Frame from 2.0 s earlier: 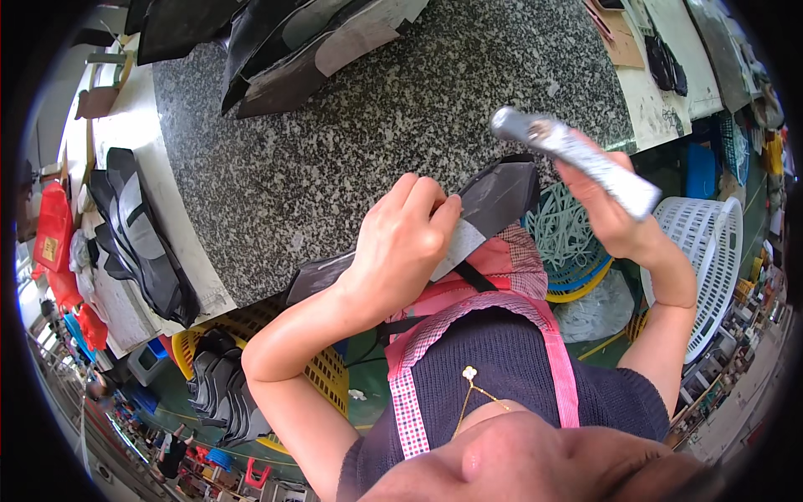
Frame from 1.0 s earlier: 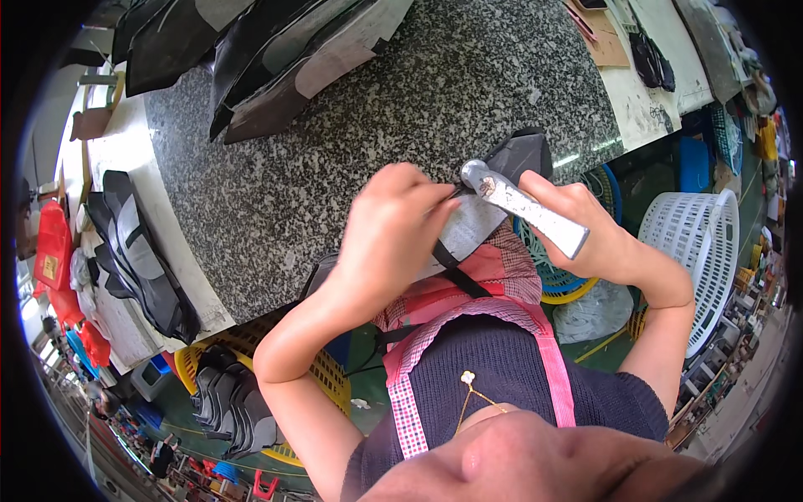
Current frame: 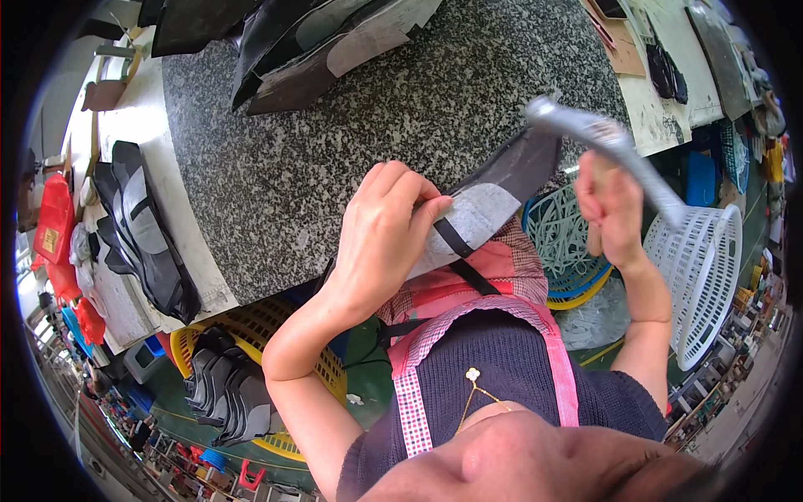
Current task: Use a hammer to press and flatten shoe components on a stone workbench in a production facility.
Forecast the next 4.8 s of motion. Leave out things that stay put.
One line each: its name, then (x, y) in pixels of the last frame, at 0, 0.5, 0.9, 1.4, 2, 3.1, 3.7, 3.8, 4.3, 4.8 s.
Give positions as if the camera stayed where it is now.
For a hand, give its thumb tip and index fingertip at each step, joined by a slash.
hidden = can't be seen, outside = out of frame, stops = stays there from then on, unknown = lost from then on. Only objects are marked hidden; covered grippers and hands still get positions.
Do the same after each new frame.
steel hammer with wooden handle: (609, 148) (530, 118) (538, 129) (535, 146) (530, 146) (560, 164) (561, 172) (555, 186) (587, 165) (575, 127)
black and grey shoe upper: (449, 235) (496, 233) (499, 220) (502, 224) (501, 227) (534, 249) (530, 256) (518, 252) (493, 199) (497, 200)
left hand: (441, 205)/(430, 199) (489, 204)/(477, 193) (496, 182)/(483, 175) (499, 188)/(496, 182) (493, 197)/(498, 186) (505, 255)/(484, 261) (493, 254)/(478, 266) (486, 234)/(466, 226) (472, 188)/(471, 165) (461, 208)/(481, 174)
right hand: (597, 182)/(583, 178) (539, 194)/(533, 159) (533, 206)/(538, 171) (531, 222)/(535, 190) (524, 225)/(522, 199) (507, 246)/(514, 228) (515, 240)/(524, 212) (520, 245)/(534, 213) (587, 188)/(571, 183) (571, 164)/(543, 133)

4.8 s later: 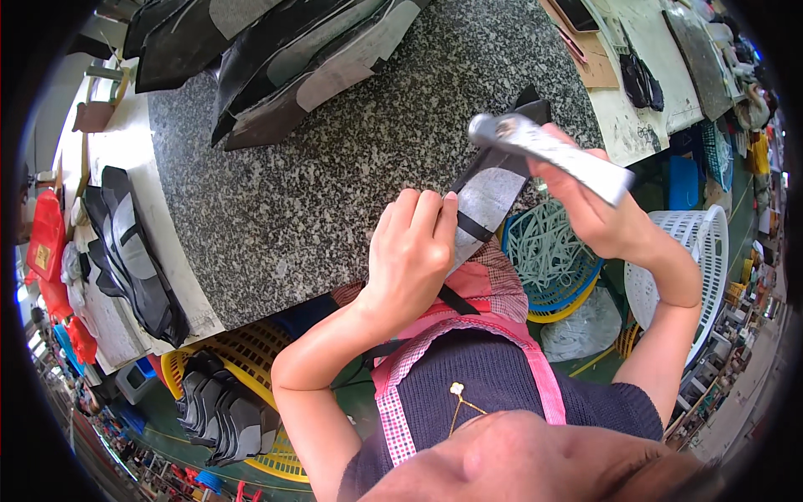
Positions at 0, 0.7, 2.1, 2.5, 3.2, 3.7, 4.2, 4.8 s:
steel hammer with wooden handle: (547, 149) (508, 190) (514, 210) (489, 234) (477, 247) (471, 244) (467, 256) (574, 101)
black and grey shoe upper: (472, 223) (474, 225) (496, 178) (501, 184) (496, 189) (492, 189) (495, 190) (455, 199)
left hand: (436, 233)/(455, 198) (428, 236)/(432, 221) (431, 238)/(439, 211) (418, 248)/(425, 222) (404, 262)/(407, 241) (407, 262)/(402, 256) (429, 283)/(428, 263) (424, 244)/(437, 201)
right hand: (543, 187)/(514, 157) (518, 225)/(494, 202) (523, 228)/(513, 204) (511, 243)/(494, 214) (501, 257)/(485, 235) (482, 261)/(469, 231) (479, 271)/(465, 240) (604, 168)/(573, 155)

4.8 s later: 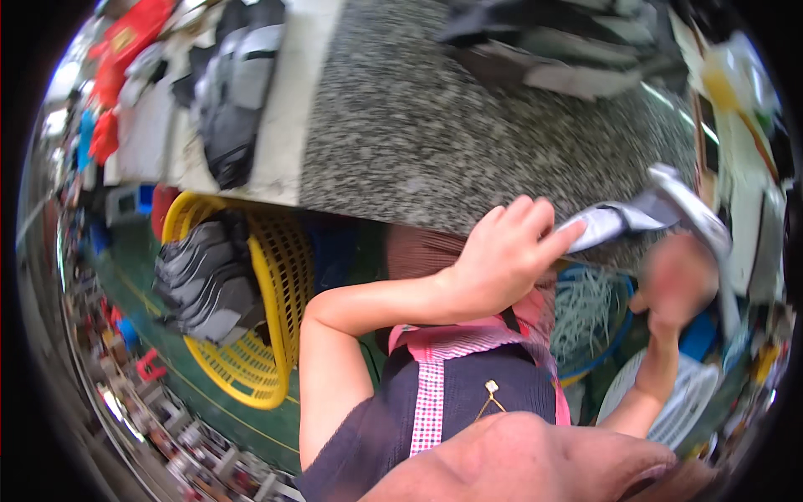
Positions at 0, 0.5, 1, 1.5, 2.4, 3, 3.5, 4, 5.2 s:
steel hammer with wooden handle: (690, 211) (714, 203) (610, 80) (682, 182) (622, 279) (645, 262) (629, 260) (627, 263) (601, 260)
black and grey shoe upper: (605, 223) (244, 61) (251, 63) stops
black and grey shoe upper: (577, 78) (577, 78) (550, 83) (535, 234) (530, 248) (535, 253) (541, 252) (534, 258) (522, 266)
left hand: (542, 245)/(577, 218) (281, 94)/(271, 78) (581, 158)/(585, 151) (489, 214)/(491, 194) (579, 220)/(591, 214) (571, 226)/(583, 224) (563, 237)/(579, 230) (558, 237)/(571, 230) (515, 246)/(528, 238)
right hand: (687, 266)/(668, 247) (710, 223)/(683, 203) (619, 89)/(631, 86) (669, 200)/(662, 175) (611, 296)/(619, 268) (634, 280)/(636, 258) (629, 278)/(630, 254) (620, 275)/(625, 263) (594, 283)/(601, 259)

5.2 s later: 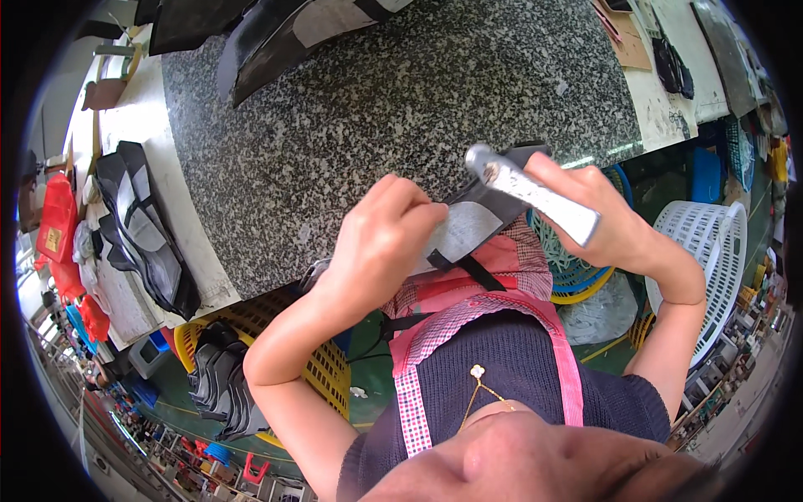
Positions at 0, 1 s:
steel hammer with wooden handle: (527, 190) (561, 147)
black and grey shoe upper: (439, 250) (483, 204)
left hand: (429, 227)/(436, 212) (446, 194)/(461, 170)
right hand: (532, 219)/(526, 189) (546, 168)/(534, 148)

